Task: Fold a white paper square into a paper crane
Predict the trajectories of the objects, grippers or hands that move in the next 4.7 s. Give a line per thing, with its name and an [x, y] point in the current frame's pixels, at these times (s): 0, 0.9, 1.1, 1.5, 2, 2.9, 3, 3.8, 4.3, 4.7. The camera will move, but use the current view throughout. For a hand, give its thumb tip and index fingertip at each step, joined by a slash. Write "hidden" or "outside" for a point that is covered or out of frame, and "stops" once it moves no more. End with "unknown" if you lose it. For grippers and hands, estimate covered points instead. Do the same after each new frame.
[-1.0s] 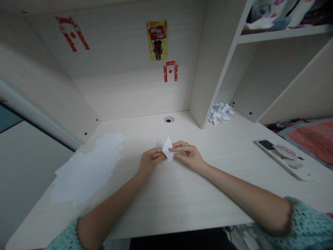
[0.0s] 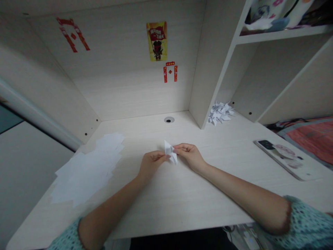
folded white paper: [170, 152] [170, 156] [170, 157] [169, 158] [169, 157] [167, 160] [167, 160] [167, 160] [170, 157] [168, 157]
left hand: [170, 156]/[170, 159] [169, 154]/[168, 163] [169, 155]/[167, 162] [171, 156]/[168, 162] [169, 155]/[167, 163] [162, 151]/[165, 153] [162, 151]/[165, 153] [159, 148]/[161, 160] [169, 155]/[169, 164] [167, 153]/[167, 163]
right hand: [174, 151]/[173, 149] [172, 154]/[176, 152] [173, 154]/[179, 153] [171, 157]/[174, 153] [169, 161]/[172, 168] [167, 165]/[169, 171] [167, 165]/[169, 171] [167, 165]/[169, 172] [169, 160]/[169, 167] [168, 161]/[168, 169]

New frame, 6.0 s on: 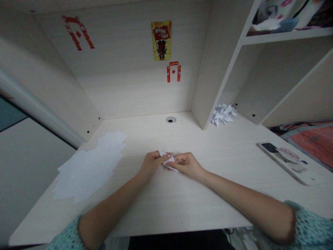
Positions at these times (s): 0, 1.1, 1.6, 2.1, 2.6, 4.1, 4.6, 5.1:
folded white paper: [168, 160] [173, 154] [170, 152] [168, 151] [163, 148] [171, 150] stops
left hand: [170, 155]/[173, 160] [168, 152]/[169, 157] [167, 152]/[166, 160] [164, 150]/[164, 158] [159, 146]/[160, 152] [168, 155]/[169, 152] stops
right hand: [168, 164]/[169, 170] [171, 157]/[170, 163] [168, 160]/[168, 166] [168, 159]/[172, 168] [176, 152]/[172, 152] [174, 158]/[171, 151] [175, 157]/[171, 151] [175, 154]/[173, 152]

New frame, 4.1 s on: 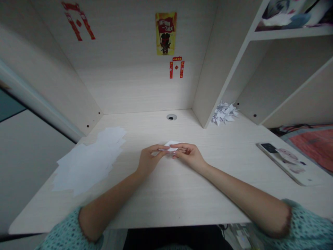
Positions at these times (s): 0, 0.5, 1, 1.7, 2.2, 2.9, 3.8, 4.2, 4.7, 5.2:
folded white paper: [171, 147] [171, 147] [173, 146] [174, 146] [177, 141] [175, 146] stops
left hand: [168, 151]/[169, 149] [168, 152]/[169, 149] [169, 151]/[170, 149] [168, 150]/[169, 149] [163, 146]/[162, 147] [169, 151]/[169, 150] [167, 150]/[167, 147] stops
right hand: [174, 154]/[171, 147] [174, 154]/[171, 147] [175, 150]/[173, 149] [175, 149]/[174, 148] [181, 142]/[179, 141] [175, 151]/[173, 149] [174, 150]/[173, 148] [174, 149]/[173, 146] stops

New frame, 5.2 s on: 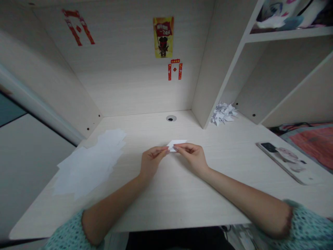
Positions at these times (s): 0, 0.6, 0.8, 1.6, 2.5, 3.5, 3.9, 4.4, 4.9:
left hand: [169, 152]/[169, 147] [170, 153]/[168, 144] [170, 153]/[168, 145] [169, 152]/[169, 147] [169, 152]/[169, 147] [174, 157]/[174, 161] [174, 155]/[173, 163] [174, 156]/[174, 159] [174, 156]/[173, 157]
right hand: [176, 149]/[174, 147] [175, 150]/[174, 148] [175, 151]/[174, 148] [176, 149]/[174, 148] [175, 149]/[175, 147] [176, 150]/[182, 148] [175, 151]/[182, 148] [173, 154]/[181, 148] [177, 148]/[182, 142]

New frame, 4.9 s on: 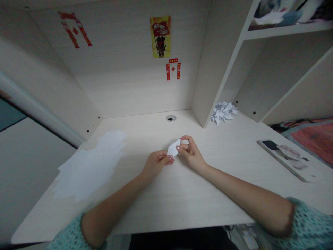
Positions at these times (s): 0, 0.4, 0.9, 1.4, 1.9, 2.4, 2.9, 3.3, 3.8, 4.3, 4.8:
folded white paper: [174, 148] [176, 150] [174, 151] [171, 149] [171, 150] [171, 150] [170, 149] [170, 149] [170, 151] [167, 150] [167, 149]
left hand: [174, 156]/[174, 157] [175, 160]/[173, 153] [171, 156]/[172, 152] [168, 153]/[168, 144] [169, 154]/[169, 148] [171, 154]/[170, 148] [168, 154]/[169, 149] [169, 153]/[169, 149] [168, 152]/[170, 150] [168, 154]/[169, 151] [168, 153]/[168, 152]
right hand: [177, 148]/[182, 142] [180, 146]/[181, 138] [178, 147]/[177, 144] [174, 154]/[172, 149] [174, 155]/[171, 148] [174, 155]/[171, 148] [173, 157]/[171, 150] [174, 155]/[171, 147] [174, 156]/[171, 149] [173, 157]/[171, 152] [173, 155]/[171, 152]

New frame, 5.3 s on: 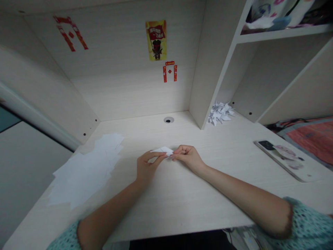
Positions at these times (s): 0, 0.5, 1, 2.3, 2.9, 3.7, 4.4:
right hand: [172, 157]/[174, 155] [172, 156]/[173, 154] [172, 154]/[174, 153] [174, 152]/[173, 148] [173, 153]/[172, 149] [173, 153]/[173, 151] [173, 153]/[173, 152]

